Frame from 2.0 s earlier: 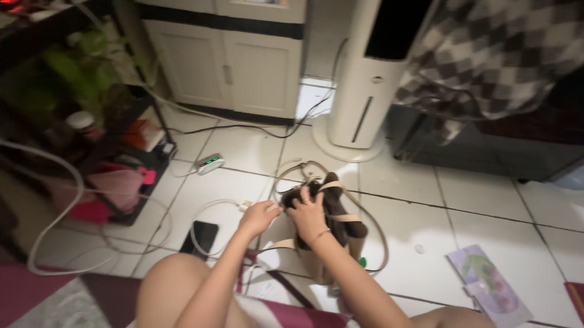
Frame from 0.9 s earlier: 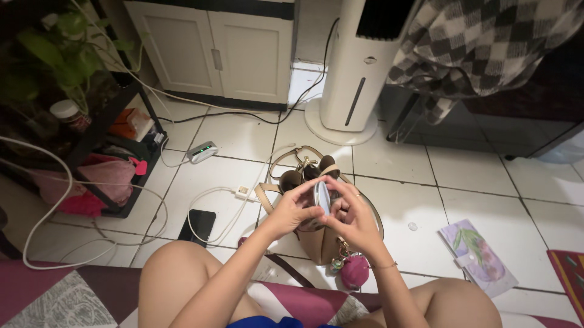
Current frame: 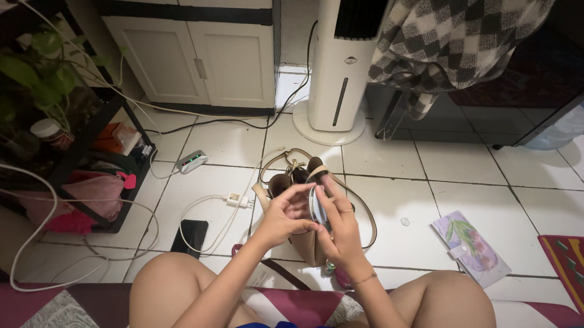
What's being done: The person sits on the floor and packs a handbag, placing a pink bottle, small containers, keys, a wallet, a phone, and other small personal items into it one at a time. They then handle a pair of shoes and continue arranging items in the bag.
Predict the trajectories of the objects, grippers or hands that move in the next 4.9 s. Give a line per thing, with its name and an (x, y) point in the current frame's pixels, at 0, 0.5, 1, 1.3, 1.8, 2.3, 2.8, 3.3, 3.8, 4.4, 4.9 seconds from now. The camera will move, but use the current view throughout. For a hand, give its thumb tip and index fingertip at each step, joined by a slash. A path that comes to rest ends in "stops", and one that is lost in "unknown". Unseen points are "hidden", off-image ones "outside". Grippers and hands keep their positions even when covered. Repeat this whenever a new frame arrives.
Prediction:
tan handbag with pink pompom: (306, 228) (311, 223) (307, 219) (311, 217) (310, 220) stops
round compact mirror: (318, 207) (294, 187) (281, 205) (281, 205) hidden hidden hidden hidden hidden hidden hidden
purple floral notebook: (470, 249) (470, 249) (470, 249) (470, 249) (425, 236) (408, 220) (463, 238) (449, 240) stops
white charger with cable: (237, 200) (237, 200) (237, 200) (237, 200) (237, 200) (237, 200) (237, 200) (237, 200) (269, 205) (262, 199) (303, 230)
left hand: (312, 225)/(310, 185) (273, 184)/(273, 178) (273, 190)/(271, 190) (273, 192)/(273, 187) (281, 203)/(280, 197) (297, 219)/(291, 189) (283, 228)/(299, 189) (228, 163)/(228, 152) (273, 210)/(274, 214) (263, 192)/(259, 206) (302, 214)/(313, 217)
right hand: (318, 225)/(320, 188) (294, 192)/(300, 188) (324, 184)/(325, 186) (433, 216)/(445, 212) (371, 223)/(389, 224) (410, 206)/(424, 219) (455, 232)/(469, 241) (355, 199)/(354, 191) (266, 226)/(261, 193) (447, 155)/(438, 163) (308, 211)/(307, 211)

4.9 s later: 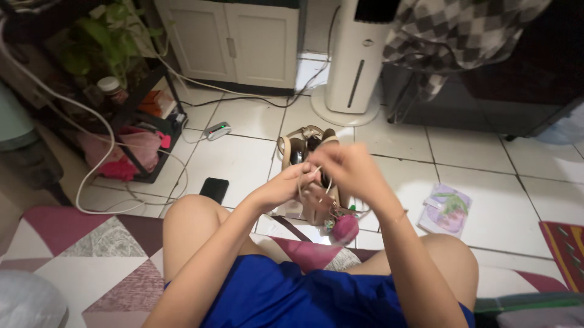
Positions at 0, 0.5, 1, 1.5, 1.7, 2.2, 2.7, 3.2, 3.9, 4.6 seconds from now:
tan handbag with pink pompom: (312, 169) (312, 169) (312, 169) (312, 169) (312, 169) (312, 169) (312, 169) (312, 180) (327, 178) (321, 180)
white charger with cable: (310, 182) (291, 172) (298, 169) (284, 163) (292, 175) (300, 181) (312, 197) (305, 160) (310, 175) (316, 192)
left hand: (311, 171)/(320, 175) (288, 149)/(301, 140) (302, 169)/(310, 157) (279, 155)/(293, 144) (291, 164)/(303, 151) (292, 169)/(292, 178) (300, 178)/(303, 192) (286, 160)/(278, 153) (286, 162)/(288, 169) (299, 167)/(307, 171)
right hand: (315, 158)/(315, 161) (307, 190)/(303, 190) (311, 170)/(316, 170) (308, 196)/(305, 193) (301, 201)/(302, 202) (313, 177)/(304, 171) (322, 204)/(308, 201) (313, 162)/(317, 161) (299, 191)/(300, 187) (332, 190)/(323, 187)

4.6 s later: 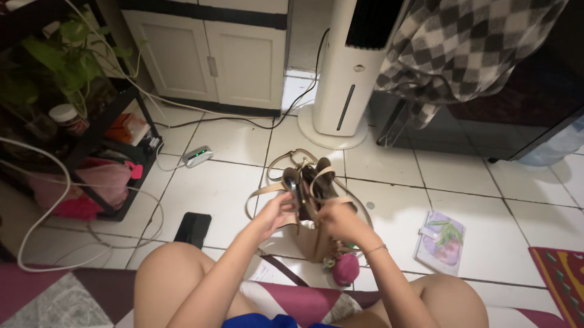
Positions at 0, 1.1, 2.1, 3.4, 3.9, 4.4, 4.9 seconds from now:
tan handbag with pink pompom: (315, 214) (323, 211) (326, 204) (334, 207) stops
black smartphone: (193, 230) (193, 230) (193, 230) (321, 197) (272, 204) (262, 191) (261, 196)
white pocket modem with green lights: (197, 157) (197, 157) (197, 157) (197, 157) (213, 171) (236, 175) (245, 174)
thin white charging cord: (170, 169) (170, 169) (170, 169) (170, 169) (193, 182) (222, 198) (229, 190)
left hand: (288, 195)/(296, 197) (304, 215)/(307, 212) (210, 185)/(203, 175) (201, 169)/(184, 151) (221, 181)/(196, 171) (231, 203)/(228, 180) (234, 196)/(233, 199)
right hand: (325, 222)/(315, 217) (311, 211)/(313, 206) (314, 208)/(316, 202) (336, 187)/(314, 178) (269, 187)/(252, 186) (269, 185)/(252, 171) (264, 194)/(251, 174)

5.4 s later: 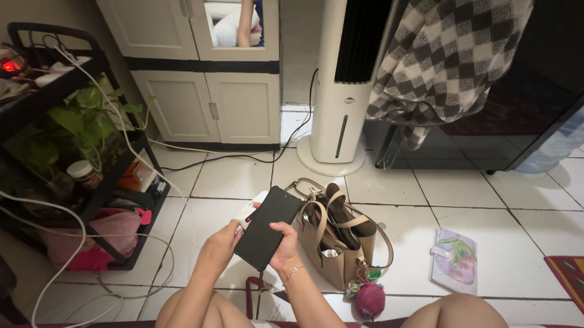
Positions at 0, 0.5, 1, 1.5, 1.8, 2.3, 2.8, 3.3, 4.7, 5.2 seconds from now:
black smartphone: (268, 228) (278, 223) (381, 201) (372, 231) (386, 213) (379, 217) (375, 215) (374, 217) hidden hidden
white pocket modem with green lights: (253, 209) (263, 205) (361, 186) (369, 190) (373, 192) (366, 198) (364, 195) (365, 195) hidden (350, 212)
thin white charging cord: (236, 226) (216, 229) (195, 232) stops
left hand: (241, 230)/(236, 228) (238, 236)/(231, 233) (308, 235)/(314, 226) (331, 234)/(337, 210) (341, 226)/(333, 212) (335, 228)/(337, 218) (335, 224)/(332, 217) (332, 224)/(331, 218) (338, 240)/(331, 229) (334, 231)/(332, 212)
right hand: (273, 224)/(256, 206) (284, 221)/(266, 202) (382, 195)/(365, 180) (380, 227)/(365, 224) (391, 212)/(374, 195) (385, 215)/(367, 201) (382, 214)/(364, 197) (381, 217)/(363, 199) (335, 233)/(342, 225) (350, 213)/(343, 205)

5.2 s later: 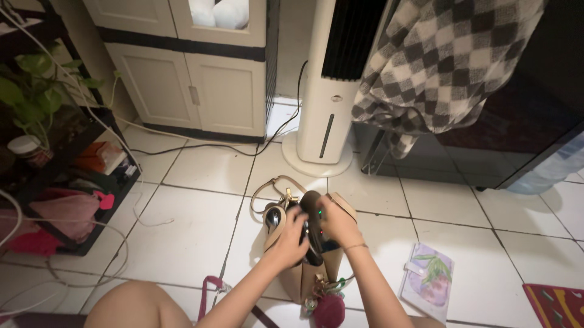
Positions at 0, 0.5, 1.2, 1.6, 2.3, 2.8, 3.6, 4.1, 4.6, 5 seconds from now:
tan handbag with pink pompom: (312, 253) (305, 253) (305, 252) (305, 234) (304, 236) stops
white pocket modem with green lights: (321, 219) (315, 241) stops
dark green pouch: (87, 183) (87, 183) (87, 183) (87, 183) (87, 183) (87, 183) (87, 183) (87, 183) (107, 183) (150, 210)
left hand: (306, 236)/(306, 216) (280, 224)/(282, 215) (275, 248)/(273, 246) (273, 223)/(275, 220) (290, 267)/(293, 248) (275, 272)/(275, 238) (231, 224)/(233, 217) (182, 224)/(162, 215) (160, 237)/(149, 236) (195, 225)/(168, 229)
right hand: (326, 218)/(320, 209) (322, 231)/(316, 225) (375, 225)/(369, 216) (358, 247)/(355, 240) (397, 279)/(394, 278) (360, 270)/(355, 266) (238, 275)/(237, 274) (172, 193)/(173, 192) (132, 191)/(125, 186) (198, 215)/(193, 213)

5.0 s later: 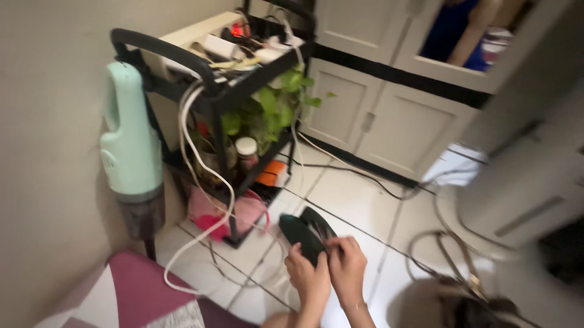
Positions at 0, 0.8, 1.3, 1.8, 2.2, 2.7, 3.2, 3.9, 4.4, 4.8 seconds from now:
tan handbag with pink pompom: (456, 305) (456, 305) (456, 305) (456, 305) (456, 305) (456, 305) (456, 305) (456, 305) (456, 305) outside
dark green pouch: (308, 234) outside (353, 324) (359, 323) outside (350, 306) (334, 302) (348, 316) stops
pink and white packet: hidden hidden hidden (385, 275) (370, 293) outside outside outside outside outside
slim pink cosmetic tube: hidden hidden hidden hidden hidden hidden hidden (397, 314) outside outside
left hand: (322, 253)/(295, 244) (336, 289)/(347, 278) (337, 305)/(324, 280) (351, 280)/(339, 276) (359, 281)/(358, 275) (352, 289)/(350, 287) (331, 283)/(331, 283) (394, 310)/(394, 308) outside/(415, 308) (365, 272)/(375, 298)
right hand: (334, 248)/(331, 244) (356, 313)/(356, 308) (374, 289)/(373, 292) (417, 272)/(413, 275) (392, 278)/(378, 275) (474, 325)/(454, 322) outside outside outside outside

